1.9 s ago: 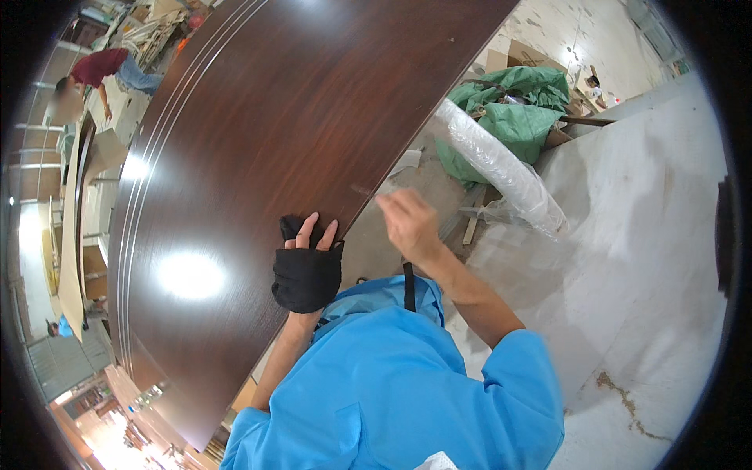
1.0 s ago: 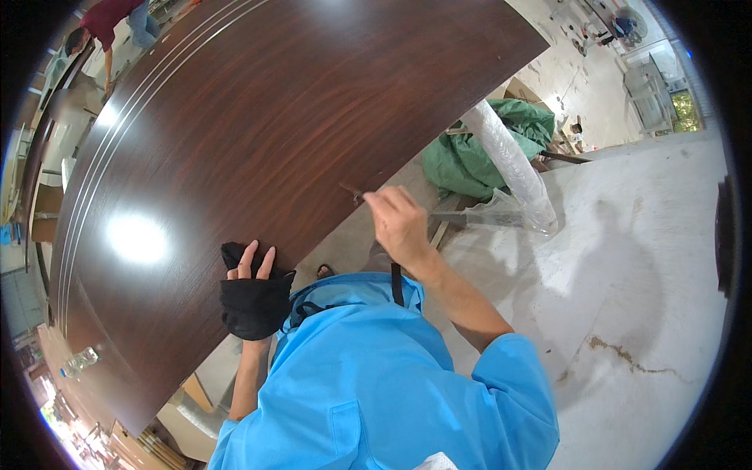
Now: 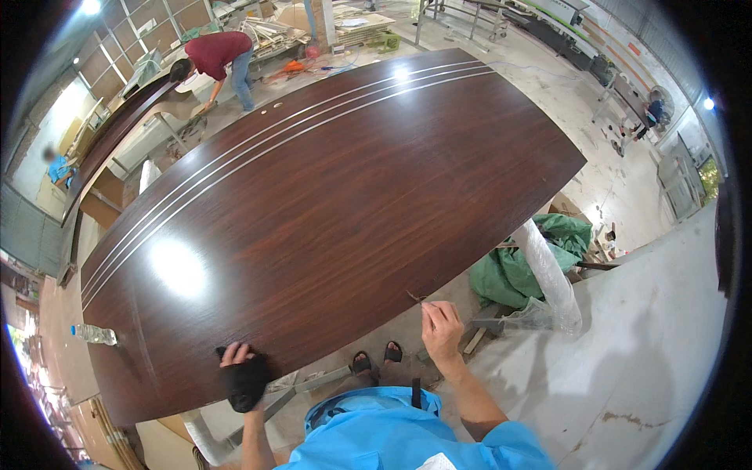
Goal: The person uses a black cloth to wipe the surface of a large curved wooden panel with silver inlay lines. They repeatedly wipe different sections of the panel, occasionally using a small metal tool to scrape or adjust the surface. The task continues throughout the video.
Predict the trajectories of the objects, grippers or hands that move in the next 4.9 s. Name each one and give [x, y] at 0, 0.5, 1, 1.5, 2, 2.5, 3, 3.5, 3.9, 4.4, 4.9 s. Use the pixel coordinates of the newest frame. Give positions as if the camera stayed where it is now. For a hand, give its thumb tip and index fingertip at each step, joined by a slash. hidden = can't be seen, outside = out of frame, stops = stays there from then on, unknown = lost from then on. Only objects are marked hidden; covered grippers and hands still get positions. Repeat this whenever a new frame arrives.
black cloth: [246, 381] [228, 377] [228, 376] [203, 386] [207, 385] [209, 386] [187, 398] stops
small thin metal blade: [416, 297] [473, 251] [397, 310] [359, 331] [339, 339] [329, 346] [327, 348] [312, 356] [308, 357] [304, 358] hidden
left hand: [255, 356]/[249, 347] [229, 359]/[223, 348] [231, 357]/[225, 345] [208, 366]/[200, 353] [212, 366]/[204, 354] [211, 369]/[206, 358] [188, 379]/[182, 371] stops
right hand: [425, 309]/[425, 305] [473, 267]/[476, 262] [410, 317]/[410, 310] [375, 345]/[370, 334] [359, 353]/[356, 347] [345, 351]/[341, 344] [335, 360]/[330, 356] [313, 368]/[311, 363] [288, 377]/[285, 372] [307, 369]/[305, 368] [308, 371]/[307, 376]

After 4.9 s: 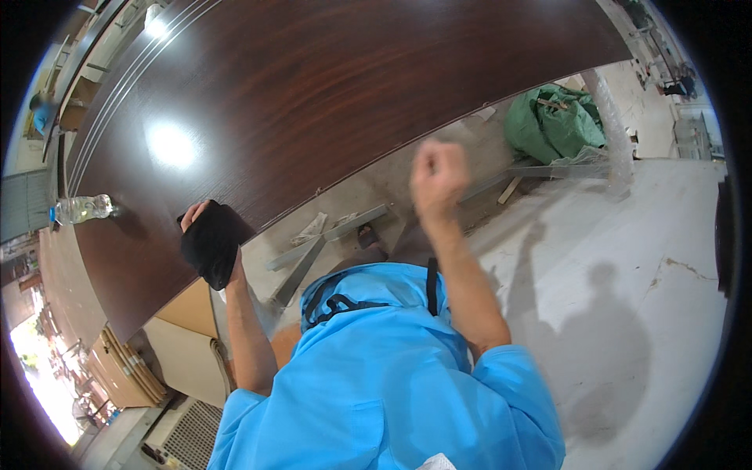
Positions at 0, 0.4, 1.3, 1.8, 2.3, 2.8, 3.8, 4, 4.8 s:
black cloth: [211, 244] [212, 242] [226, 232] [329, 179] [359, 162] [403, 133] [424, 122] [436, 113] [436, 113]
small thin metal blade: hidden hidden [429, 122] [448, 109] [480, 105] [521, 86] [575, 65] [555, 72] [591, 63]
left hand: [218, 212]/[210, 199] [216, 214]/[209, 201] [242, 203]/[233, 186] [361, 159]/[365, 127] [387, 145]/[388, 107] [429, 125]/[432, 89] [439, 118]/[445, 82] [448, 113]/[456, 76] [443, 116]/[454, 79]
right hand: [421, 151]/[421, 157] [343, 207]/[341, 207] [447, 134]/[445, 131] [477, 119]/[476, 113] [491, 114]/[495, 111] [539, 97]/[541, 92] [573, 77]/[574, 74] [556, 84]/[557, 79] [591, 70]/[590, 68]

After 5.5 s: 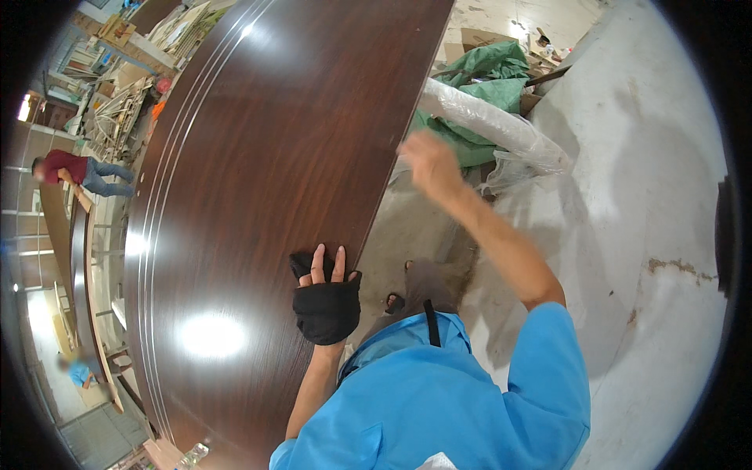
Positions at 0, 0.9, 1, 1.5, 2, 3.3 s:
black cloth: [327, 308] [351, 235] [349, 239] [346, 240] [353, 231] [386, 228]
small thin metal blade: [394, 146] [403, 97] [394, 111] [401, 92] [416, 74] [421, 99]
left hand: [349, 275]/[340, 249] [368, 209]/[378, 181] [367, 212]/[376, 185] [360, 215]/[373, 189] [372, 207]/[377, 176] [405, 203]/[407, 184]
right hand: [411, 153]/[403, 150] [415, 101]/[412, 96] [415, 103]/[412, 97] [429, 89]/[421, 85] [439, 71]/[432, 66] [438, 104]/[429, 97]

